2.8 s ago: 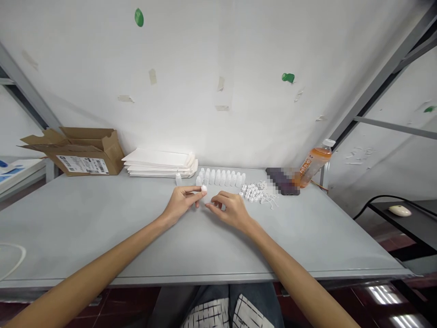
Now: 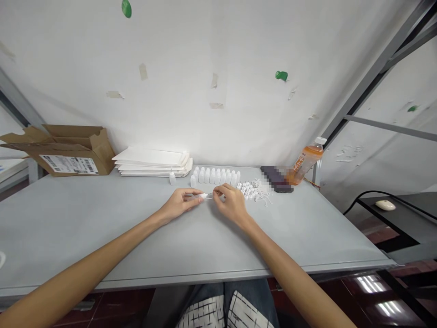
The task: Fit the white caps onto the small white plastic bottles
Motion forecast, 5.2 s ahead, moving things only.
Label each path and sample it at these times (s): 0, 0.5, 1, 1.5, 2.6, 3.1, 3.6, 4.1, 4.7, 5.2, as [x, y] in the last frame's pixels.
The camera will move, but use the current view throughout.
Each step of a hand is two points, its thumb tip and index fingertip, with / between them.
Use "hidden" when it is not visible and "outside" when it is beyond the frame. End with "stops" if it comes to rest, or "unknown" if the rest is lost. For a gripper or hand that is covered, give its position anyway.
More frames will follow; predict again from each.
white screw cap: [205, 195] [205, 198] [206, 199] [207, 197] [204, 195] [204, 195] [206, 196] [207, 196] [239, 177] [234, 195]
left hand: [205, 198]/[206, 197] [206, 202]/[203, 198] [205, 201]/[205, 199] [207, 197]/[203, 204] [201, 192]/[203, 205] [202, 191]/[197, 207] [202, 192]/[200, 206] stops
right hand: [217, 193]/[214, 195] [206, 197]/[205, 202] [205, 194]/[209, 204] [206, 194]/[209, 202] [206, 197]/[204, 195] [205, 198]/[204, 193] [205, 200]/[204, 195] [205, 198]/[203, 195] [239, 176]/[241, 179] [237, 198]/[232, 196]

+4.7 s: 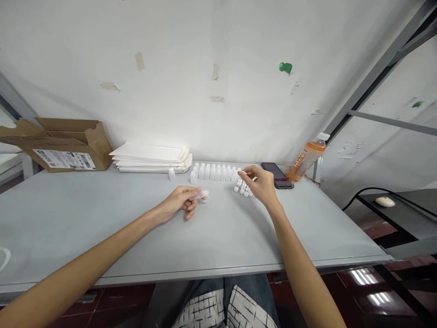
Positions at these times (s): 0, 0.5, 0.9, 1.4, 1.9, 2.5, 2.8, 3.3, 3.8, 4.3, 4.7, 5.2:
white screw cap: [240, 173] [235, 192] [236, 192] [238, 188] hidden hidden hidden hidden hidden hidden hidden hidden
translucent dropper tip: [208, 192] [208, 193] [208, 194] [208, 195] [207, 194] [210, 194] [211, 193] [248, 165] [263, 178] hidden hidden hidden
left hand: [202, 188]/[202, 201] [203, 188]/[203, 201] [203, 190]/[204, 203] [204, 191]/[202, 204] [206, 193]/[204, 200] [205, 194]/[204, 193] [204, 192]/[203, 192] [202, 191]/[201, 192] [204, 192]/[203, 194] [204, 193]/[204, 194] [204, 193]/[202, 190] [203, 194]/[195, 193]
right hand: [240, 172]/[242, 176] [238, 194]/[232, 192] [239, 192]/[234, 192] [240, 189]/[234, 188] [210, 192]/[204, 194] [214, 196]/[208, 200] [216, 194]/[212, 199] [252, 168]/[249, 167] [265, 178]/[263, 177] [266, 173]/[264, 173] [221, 182]/[218, 182] [207, 183]/[206, 183]

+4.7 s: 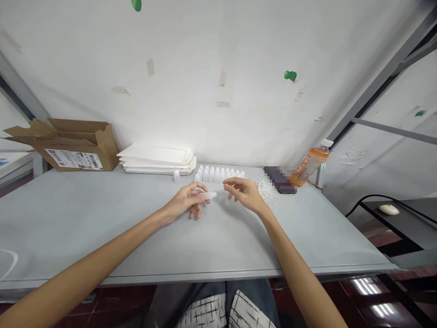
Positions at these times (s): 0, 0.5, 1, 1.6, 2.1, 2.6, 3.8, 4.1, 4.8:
small white plastic bottle: [210, 195] [206, 193] [208, 185] [202, 183] stops
small white plastic bottle: [177, 177] [177, 177] [176, 177] [174, 176] [174, 175] [201, 191] [203, 196] stops
white screw cap: [176, 172] [176, 172] [177, 172] [177, 172] [175, 171] [206, 188] [207, 194] stops
left hand: [209, 196]/[207, 193] [208, 197]/[199, 196] [177, 167]/[169, 162] [180, 176]/[177, 174] [179, 174]/[175, 178] [206, 196]/[203, 190] [206, 196]/[201, 207] [207, 194]/[196, 206] [208, 192]/[197, 204]
right hand: [226, 186]/[223, 186] [212, 186]/[210, 186] [211, 182]/[208, 182] [206, 178]/[202, 177] [207, 177]/[204, 174] [222, 176]/[218, 187] [212, 192]/[213, 196] stops

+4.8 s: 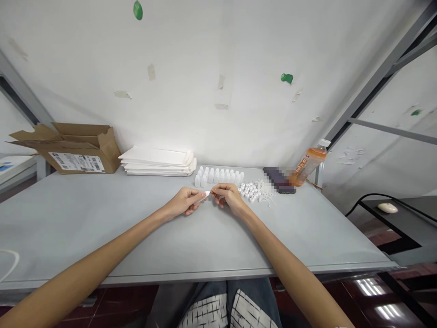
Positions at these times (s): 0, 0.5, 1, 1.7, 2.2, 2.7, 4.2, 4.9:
left hand: [208, 192]/[198, 205] [208, 196]/[206, 201] [208, 199]/[209, 196] [208, 200]/[208, 201] [207, 198]/[207, 200] [208, 194]/[203, 203] [205, 190]/[202, 203] [203, 186]/[206, 199]

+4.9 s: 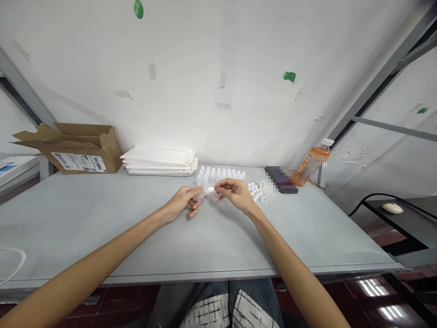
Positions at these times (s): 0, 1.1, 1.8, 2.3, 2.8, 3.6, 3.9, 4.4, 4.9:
white screw cap: [211, 190] [244, 186] [244, 194] hidden hidden hidden hidden hidden hidden
left hand: [204, 186]/[207, 199] [206, 190]/[208, 201] [207, 191]/[209, 203] [207, 191]/[207, 203] [208, 194]/[200, 205] [208, 187]/[210, 196] [207, 187]/[211, 197] [205, 189]/[201, 202] [208, 191]/[200, 205]
right hand: [214, 189]/[215, 188] [245, 189]/[244, 187] [246, 196]/[244, 196] [240, 185]/[238, 189] [213, 193]/[211, 193] [220, 183]/[222, 188] [220, 183]/[221, 189] [212, 198]/[211, 195] [214, 198]/[208, 196]

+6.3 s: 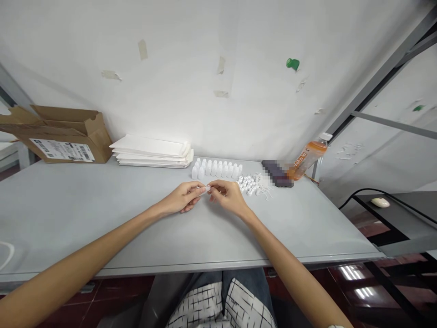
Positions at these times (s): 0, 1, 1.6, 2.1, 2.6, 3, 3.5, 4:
small white plastic bottle: [203, 190] [204, 190] [205, 192] [205, 191] [206, 189] [204, 185] [209, 173] [207, 172]
translucent dropper tip: [209, 188] [261, 187] [258, 191] hidden hidden hidden hidden hidden
left hand: [206, 189]/[208, 195] [206, 190]/[203, 197] [208, 192]/[206, 200] [208, 191]/[206, 196] [209, 195]/[206, 189] [208, 193]/[201, 188] [198, 184]/[196, 188] [192, 182]/[192, 187]
right hand: [213, 190]/[206, 191] [262, 191]/[262, 190] [262, 194]/[261, 194] [256, 186]/[257, 189] [212, 189]/[210, 184] [206, 184]/[207, 180] [214, 169]/[213, 169] [208, 170]/[207, 170]

